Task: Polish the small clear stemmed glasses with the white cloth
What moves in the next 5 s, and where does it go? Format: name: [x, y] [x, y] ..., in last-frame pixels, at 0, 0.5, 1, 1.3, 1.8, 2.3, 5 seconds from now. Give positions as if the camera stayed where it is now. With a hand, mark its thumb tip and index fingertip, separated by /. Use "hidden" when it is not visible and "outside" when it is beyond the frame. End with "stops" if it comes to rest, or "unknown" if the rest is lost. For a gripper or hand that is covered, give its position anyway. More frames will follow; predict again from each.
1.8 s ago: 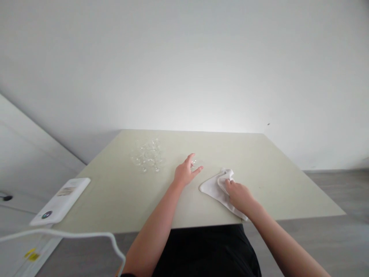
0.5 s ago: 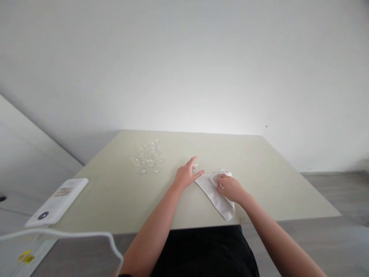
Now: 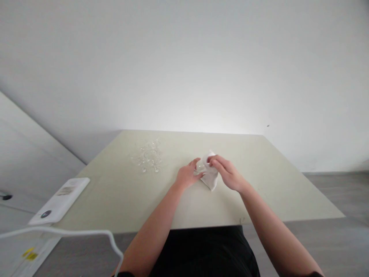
white cloth: [209, 172] [207, 176] [204, 177] [201, 177] [202, 171] [196, 172] [201, 176]
small clear stemmed glass: [199, 167] [197, 170] [195, 173] [194, 172] [192, 169] hidden hidden
left hand: [203, 174]/[199, 162] [200, 174]/[200, 160] [197, 176]/[200, 166] [192, 171]/[194, 169] [196, 169]/[194, 160] [198, 172]/[199, 164] [194, 169]/[194, 168]
right hand: [216, 163]/[213, 167] [205, 166]/[206, 153] [203, 171]/[204, 159] [198, 165]/[190, 159] [200, 167]/[199, 159] [202, 168]/[197, 161] [199, 166]/[199, 164]

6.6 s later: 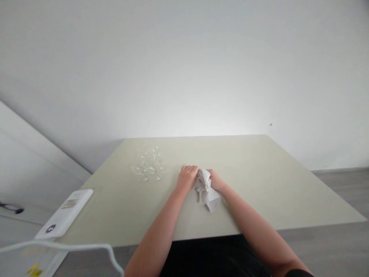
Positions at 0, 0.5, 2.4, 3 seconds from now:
white cloth: [207, 189] [207, 190] [200, 176] [201, 179]
small clear stemmed glass: [199, 181] [199, 181] [195, 167] [193, 166]
left hand: [196, 173]/[198, 173] [194, 175]/[198, 174] [195, 164]/[196, 163] [194, 164]/[193, 159]
right hand: [202, 178]/[204, 181] [203, 180]/[204, 181] [197, 174]/[197, 165] [200, 177]/[202, 179]

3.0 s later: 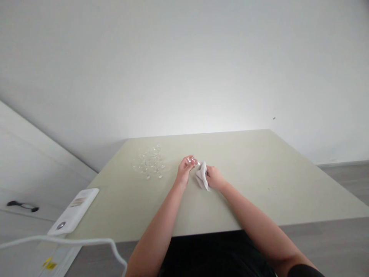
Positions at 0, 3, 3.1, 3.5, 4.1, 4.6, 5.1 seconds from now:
white cloth: [202, 176] [202, 174] [204, 171] [204, 176] [203, 178] [206, 183] [221, 168]
small clear stemmed glass: [193, 164] [194, 162] [193, 162] [192, 161] [196, 161] [203, 163] [225, 156]
left hand: [194, 162]/[193, 157] [194, 161]/[192, 154] [190, 159]/[190, 153] [187, 159]/[185, 150] [196, 163]/[191, 152] [199, 166]/[199, 161] [211, 178]/[211, 173]
right hand: [200, 175]/[203, 177] [202, 172]/[201, 175] [203, 169]/[202, 171] [202, 170]/[201, 170] [205, 172]/[202, 160] [200, 171]/[203, 161] [219, 156]/[225, 152]

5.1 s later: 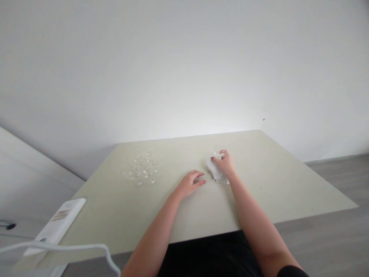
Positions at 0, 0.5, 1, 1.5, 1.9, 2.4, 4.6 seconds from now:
white cloth: [216, 170] [218, 171] [218, 177] [215, 179] [214, 178] [204, 175] [197, 186]
left hand: [205, 181]/[205, 175] [205, 181]/[204, 177] [206, 182]/[205, 178] [206, 182]/[205, 178] [205, 182]/[205, 179] [194, 166]/[193, 163] [201, 180]/[198, 167]
right hand: [213, 158]/[219, 154] [216, 157]/[221, 153] [214, 165]/[218, 165] [212, 167]/[215, 162] [212, 166]/[215, 164] [204, 160]/[200, 165] [192, 179]/[189, 176]

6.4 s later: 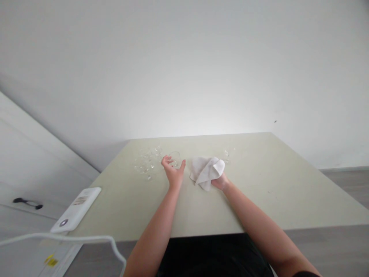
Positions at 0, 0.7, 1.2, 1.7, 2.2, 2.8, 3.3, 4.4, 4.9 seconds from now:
white cloth: [206, 171] [204, 177] [201, 183] [201, 185] [199, 180] [204, 179] [202, 179] [201, 179] [208, 185]
small clear stemmed glass: [175, 162] [197, 172] [197, 171] [196, 170] [196, 169] hidden hidden [194, 173] [201, 176]
left hand: [183, 161]/[169, 156] [197, 169]/[199, 166] [196, 170]/[196, 169] [197, 173]/[196, 171] [194, 170]/[194, 170] [195, 168]/[196, 166] [195, 169]/[195, 168] [194, 170]/[192, 168] [198, 173]/[199, 172]
right hand: [212, 163]/[203, 166] [204, 165]/[202, 166] [201, 167]/[199, 169] [199, 171]/[199, 169] [197, 176]/[197, 168] [201, 171]/[199, 166] [201, 171]/[198, 167] [203, 173]/[198, 161] [202, 180]/[206, 180]

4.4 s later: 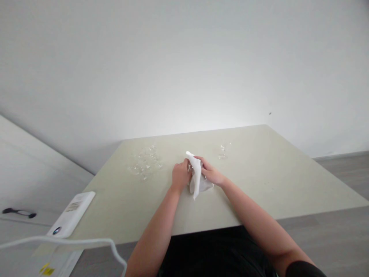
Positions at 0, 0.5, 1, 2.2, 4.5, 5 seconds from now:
white cloth: [197, 176] [205, 182] [210, 183] [201, 174] [199, 179] hidden
small clear stemmed glass: [190, 170] [198, 173] [199, 173] [189, 161] stops
left hand: [190, 168]/[189, 165] [195, 170]/[195, 169] [196, 169]/[195, 170] [192, 163]/[192, 157] [188, 161]/[189, 156] [189, 160]/[187, 155]
right hand: [199, 169]/[194, 158] [199, 177]/[203, 177] [203, 179]/[205, 180] [195, 171]/[198, 165] [193, 171]/[195, 170] unknown

